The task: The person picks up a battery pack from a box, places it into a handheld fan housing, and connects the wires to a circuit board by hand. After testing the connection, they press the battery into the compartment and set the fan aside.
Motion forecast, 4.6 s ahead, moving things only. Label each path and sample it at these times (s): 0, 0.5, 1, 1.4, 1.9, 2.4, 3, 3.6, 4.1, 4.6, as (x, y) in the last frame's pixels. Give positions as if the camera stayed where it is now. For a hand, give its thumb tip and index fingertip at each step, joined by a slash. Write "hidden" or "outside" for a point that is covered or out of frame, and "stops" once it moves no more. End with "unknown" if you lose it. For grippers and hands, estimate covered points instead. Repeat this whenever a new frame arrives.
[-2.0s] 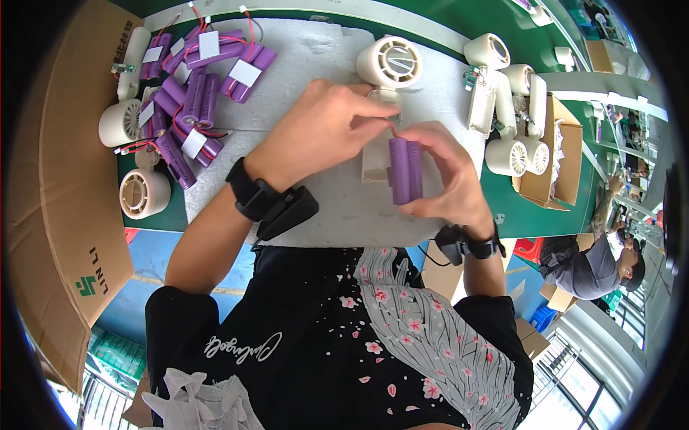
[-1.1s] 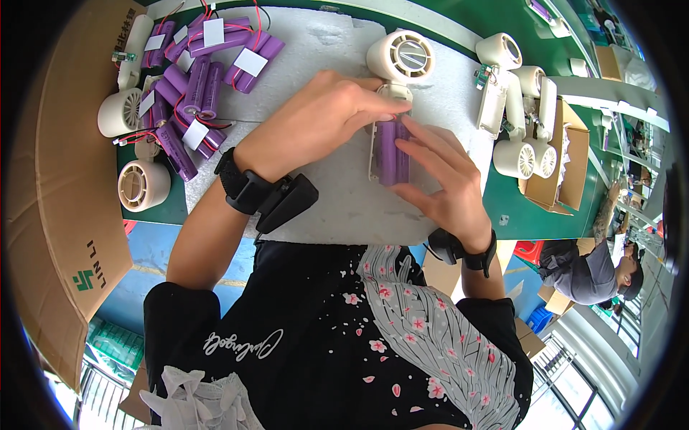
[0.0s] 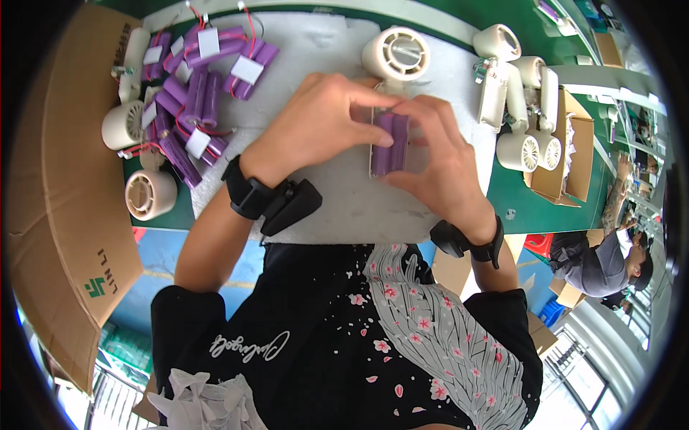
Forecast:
cream handheld fan housing: (392, 87) (397, 100) outside outside outside outside outside hidden hidden hidden
purple battery pack: (391, 144) (402, 168) (457, 24) outside outside outside hidden hidden hidden hidden
cream handheld fan housing: (495, 73) (495, 73) (495, 73) (471, 69) (389, 102) (402, 98) (439, 108) (395, 88) stops
purple battery pack: (249, 70) (249, 70) (249, 70) (249, 70) (249, 70) (269, 71) (444, 92) (426, 87) (417, 110) (416, 111)
small green circuit board: (480, 71) (480, 71) hidden hidden hidden (380, 100) (373, 90) (366, 82) (369, 92) (377, 91)
left hand: (383, 141)/(398, 103) (378, 142)/(396, 102) (308, 50)/(292, 9) (256, 35)/(225, 11) (242, 39)/(230, 14) (278, 43)/(272, 30) (435, 65)/(445, 48) (379, 110)/(382, 69) (375, 111)/(379, 80) (381, 110)/(386, 81)
right hand: (392, 175)/(399, 113) (390, 182)/(392, 125) (409, 75)/(427, 24) (472, 46)/(484, 24) (373, 64)/(387, 15) (390, 80)/(408, 26) (399, 108)/(460, 39) (396, 91)/(416, 73) (391, 106)/(408, 90) (389, 108)/(404, 93)

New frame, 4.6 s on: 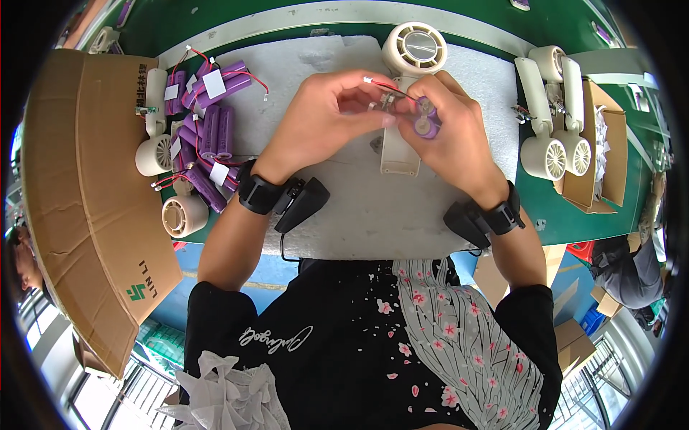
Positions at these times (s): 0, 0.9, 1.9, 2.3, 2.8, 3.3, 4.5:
purple battery pack: (426, 119) (424, 123) (459, 124) (454, 125) (449, 126) (446, 130) (441, 132)
left hand: (390, 121)/(394, 89) (380, 111)/(392, 84) (393, 112)/(390, 103) (392, 107)/(394, 98) (389, 99)/(391, 98) (380, 124)/(389, 98) (380, 121)/(385, 95)
right hand: (400, 118)/(410, 102) (403, 119)/(409, 108) (412, 108)/(413, 92) (413, 105)/(411, 94) (413, 105)/(410, 94) (408, 116)/(409, 108) (406, 119)/(411, 114)

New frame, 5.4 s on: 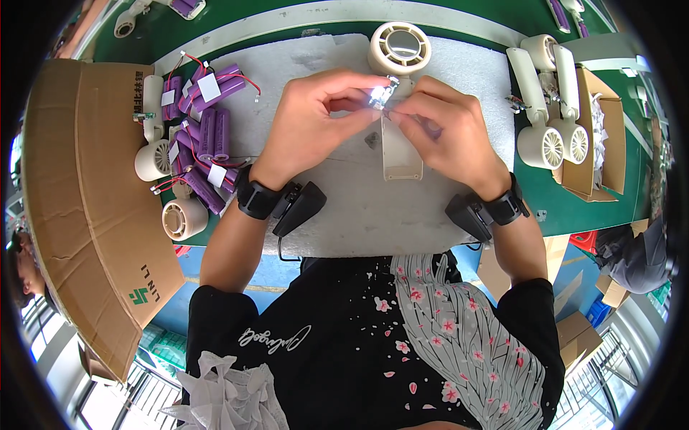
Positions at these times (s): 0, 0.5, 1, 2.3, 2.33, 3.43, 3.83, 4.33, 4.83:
purple battery pack: (431, 128) (434, 116) (433, 120) (433, 113) (433, 113) (432, 112) (431, 113) (439, 110) (436, 119)
small green circuit board: (382, 94) (384, 96) (388, 93) (391, 90) (392, 90) (398, 93) (400, 95) (397, 95) (400, 104)
left hand: (373, 113)/(386, 83) (374, 116)/(392, 82) (373, 114)/(393, 79) (372, 108)/(390, 72) (373, 108)/(389, 72) (375, 110)/(386, 87) (372, 110)/(388, 89) (386, 117)/(389, 84) (397, 133)/(405, 82)
right hand: (398, 117)/(399, 110) (407, 107)/(403, 89) (401, 110)/(408, 104) (398, 107)/(398, 71) (397, 107)/(399, 71) (397, 107)/(396, 76) (396, 109)/(394, 76) (401, 102)/(403, 82) (405, 111)/(403, 90)

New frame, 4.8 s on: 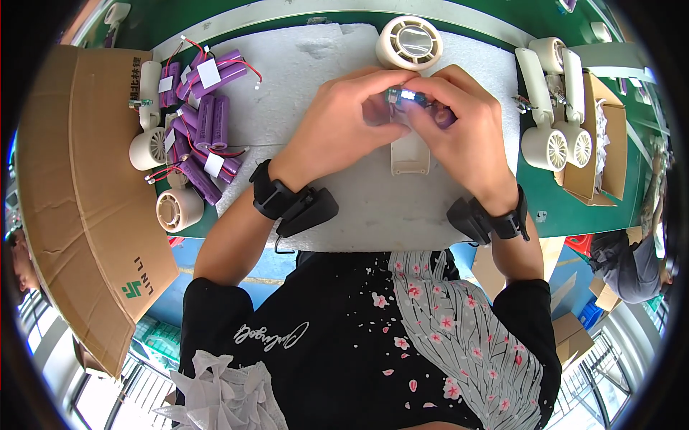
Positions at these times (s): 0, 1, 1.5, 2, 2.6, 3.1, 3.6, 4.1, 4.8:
purple battery pack: (442, 114) (446, 123) (444, 126) (439, 127) (445, 129) (443, 131) (443, 135) (450, 131) (444, 129)
small green circuit board: (407, 97) (409, 104) (405, 100) (401, 101) (409, 105) stops
right hand: (411, 104)/(411, 83) (418, 112)/(414, 99) (416, 105)/(404, 88) (413, 108)/(403, 90) (420, 110)/(410, 95) (418, 113)/(410, 99) (417, 117)/(408, 101) (421, 114)/(417, 98) (417, 112)/(410, 95)

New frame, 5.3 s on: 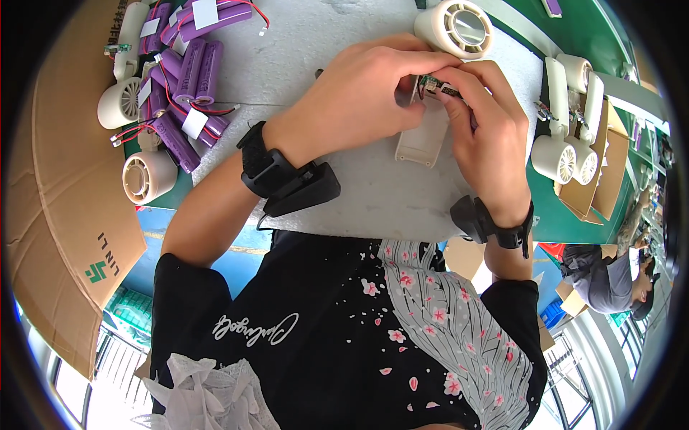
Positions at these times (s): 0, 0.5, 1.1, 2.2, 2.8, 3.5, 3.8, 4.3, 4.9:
left hand: (417, 100)/(459, 60) (415, 100)/(461, 62) (415, 101)/(460, 64) (413, 95)/(458, 62) (411, 79)/(444, 61) (410, 84)/(450, 66) (417, 86)/(458, 59) (409, 74)/(464, 63) (412, 76)/(462, 61)
right hand: (448, 92)/(443, 74) (447, 101)/(441, 81) (445, 101)/(439, 83) (445, 92)/(445, 77) (447, 94)/(445, 78) (445, 99)/(445, 80) (446, 99)/(445, 83) (449, 102)/(448, 87) (449, 98)/(448, 81)

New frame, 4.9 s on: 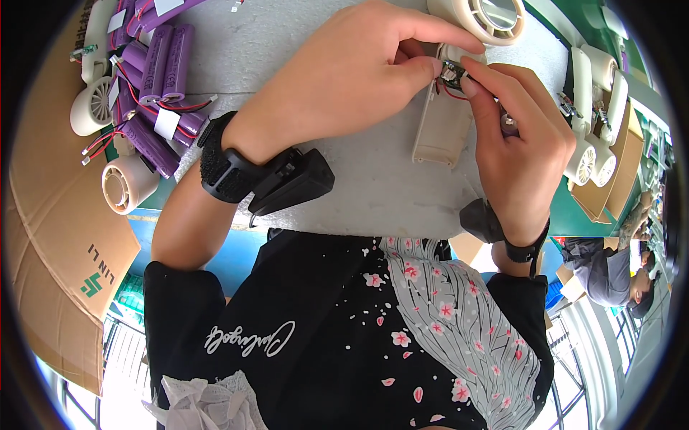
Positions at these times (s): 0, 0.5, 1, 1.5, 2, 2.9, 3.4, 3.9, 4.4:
purple battery pack: (509, 124) (504, 121) (507, 115) (512, 111) (512, 112) (508, 119) (482, 135) stops
small green circuit board: (453, 74) (451, 76) (458, 73) (463, 71) (463, 69) (454, 76) (458, 87) (449, 92) (451, 91)
right hand: (470, 85)/(471, 66) (468, 81)/(461, 60) (474, 79)/(465, 59) (473, 74)/(473, 57) (472, 75)/(478, 61) (475, 81)/(466, 63) (487, 69)/(512, 29) (462, 65)/outside (454, 68)/outside

